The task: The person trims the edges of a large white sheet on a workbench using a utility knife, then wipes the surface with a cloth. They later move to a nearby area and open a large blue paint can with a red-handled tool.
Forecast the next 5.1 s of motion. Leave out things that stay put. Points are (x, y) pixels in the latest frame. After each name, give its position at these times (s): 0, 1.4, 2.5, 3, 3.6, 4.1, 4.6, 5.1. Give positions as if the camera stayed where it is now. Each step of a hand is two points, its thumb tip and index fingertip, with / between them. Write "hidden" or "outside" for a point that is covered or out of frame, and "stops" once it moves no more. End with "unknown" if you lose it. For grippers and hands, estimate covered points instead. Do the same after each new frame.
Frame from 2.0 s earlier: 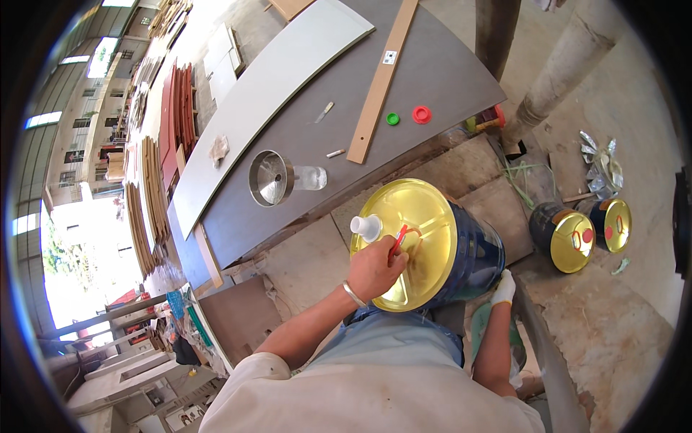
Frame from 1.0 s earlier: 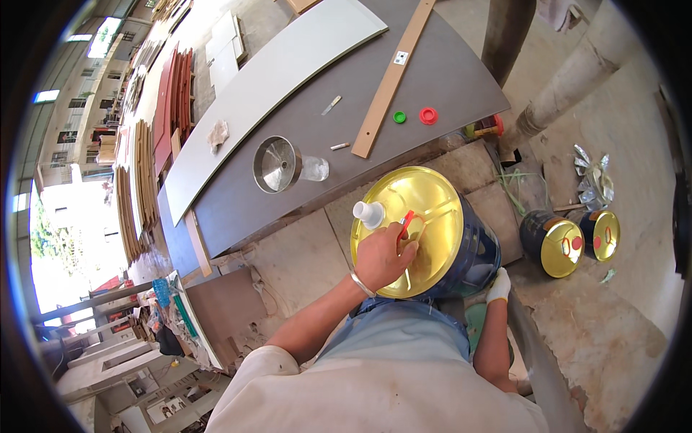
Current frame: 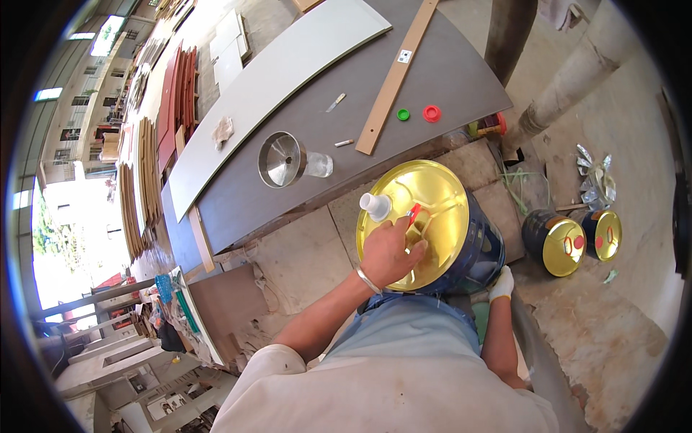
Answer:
large blue can with gold lid and white spout: (428, 229) (427, 229) (424, 232) (405, 229) (362, 211) (355, 203) (355, 198) (359, 209)
left hand: (422, 245)/(410, 225) (420, 247)/(410, 214) (415, 248)/(401, 212) (369, 219)/(338, 198) (318, 213)/(296, 190) (314, 206)/(295, 183) (312, 204)/(294, 179) (321, 215)/(304, 189)
right hand: (504, 265)/(497, 262) (504, 266)/(499, 266) (502, 265)/(497, 264) (490, 256)/(485, 254) (449, 244)/(443, 244) (445, 245)/(440, 246) (442, 244)/(438, 245) (449, 248)/(445, 250)

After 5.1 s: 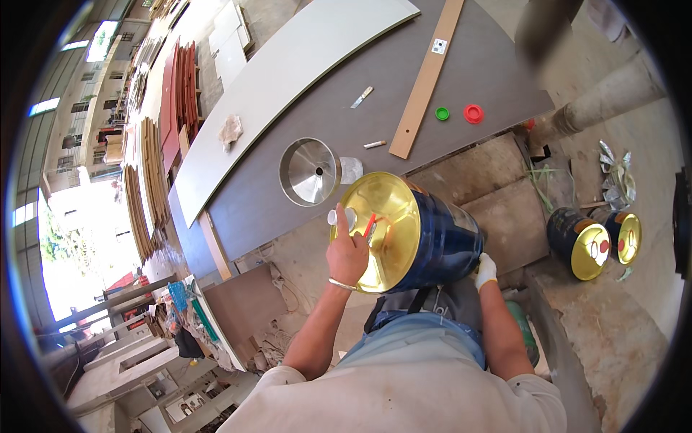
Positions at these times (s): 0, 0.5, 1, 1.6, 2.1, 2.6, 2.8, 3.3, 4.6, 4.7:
large blue can with gold lid and white spout: (408, 234) (424, 244) (440, 259) (486, 258) (518, 244) (526, 261) (528, 257) (530, 249) stops
stainless steel funnel: (310, 172) (310, 172) (310, 172) (310, 172) (310, 172) (310, 172) (310, 172) (310, 172) (317, 160) (319, 158)
left hand: (358, 235)/(336, 204) (394, 244)/(396, 238) (460, 265)/(450, 269) (517, 280)/(510, 278) (528, 258)/(525, 255) (532, 277)/(530, 273) (521, 279)/(522, 277) (403, 254)/(403, 252) (340, 228)/(351, 222) (344, 228)/(354, 224)
right hand: (481, 252)/(475, 254) (494, 261)/(488, 262) (499, 267)/(491, 263) (505, 285)/(500, 274) (503, 323)/(502, 313) (507, 333)/(504, 324) (522, 319)/(518, 313) (478, 166)/(481, 148) (362, 158)/(362, 162) (365, 154)/(367, 160)

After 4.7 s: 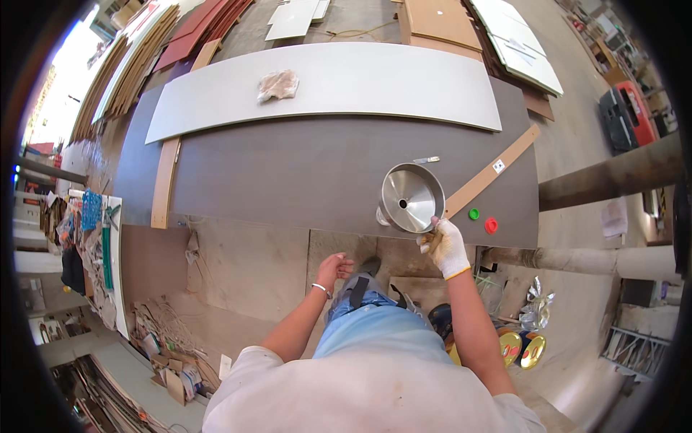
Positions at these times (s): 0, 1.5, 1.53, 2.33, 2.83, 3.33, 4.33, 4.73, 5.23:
stainless steel funnel: (413, 198) (461, 198) (474, 203) (480, 368) (471, 355) (478, 362) stops
red plastic cap: (491, 225) (491, 225) (491, 225) (491, 225) (491, 225) (491, 225) (491, 261) (460, 343) (464, 336)
left hand: (341, 255)/(348, 254) (357, 258)/(360, 257) (356, 261)/(359, 260) (371, 297)/(369, 293) (350, 307)/(349, 301) (359, 296)/(357, 291) (336, 257)/(338, 255) (373, 313)/(370, 307) (380, 320)/(377, 315)
right hand: (437, 217)/(432, 221) (481, 228)/(471, 227) (489, 232)/(479, 231) (470, 377)/(469, 371) (469, 362)/(466, 359) (465, 350)/(462, 343) (486, 261)/(491, 260) (457, 343)/(458, 342) (463, 339)/(462, 338)

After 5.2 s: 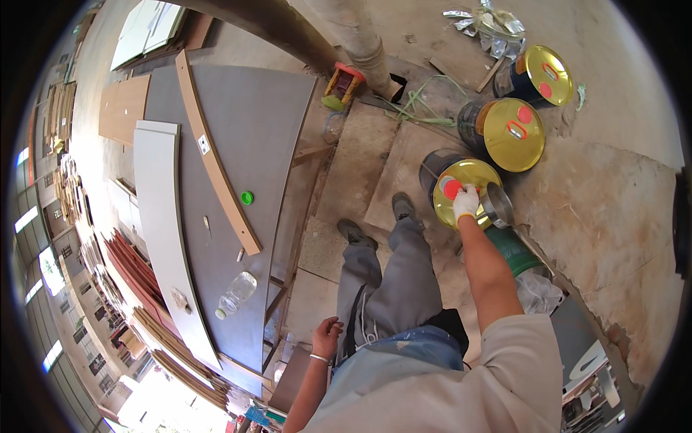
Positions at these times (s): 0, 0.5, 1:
right hand: (460, 187)/(461, 185) (445, 194)/(441, 172) (435, 184)/(448, 165)

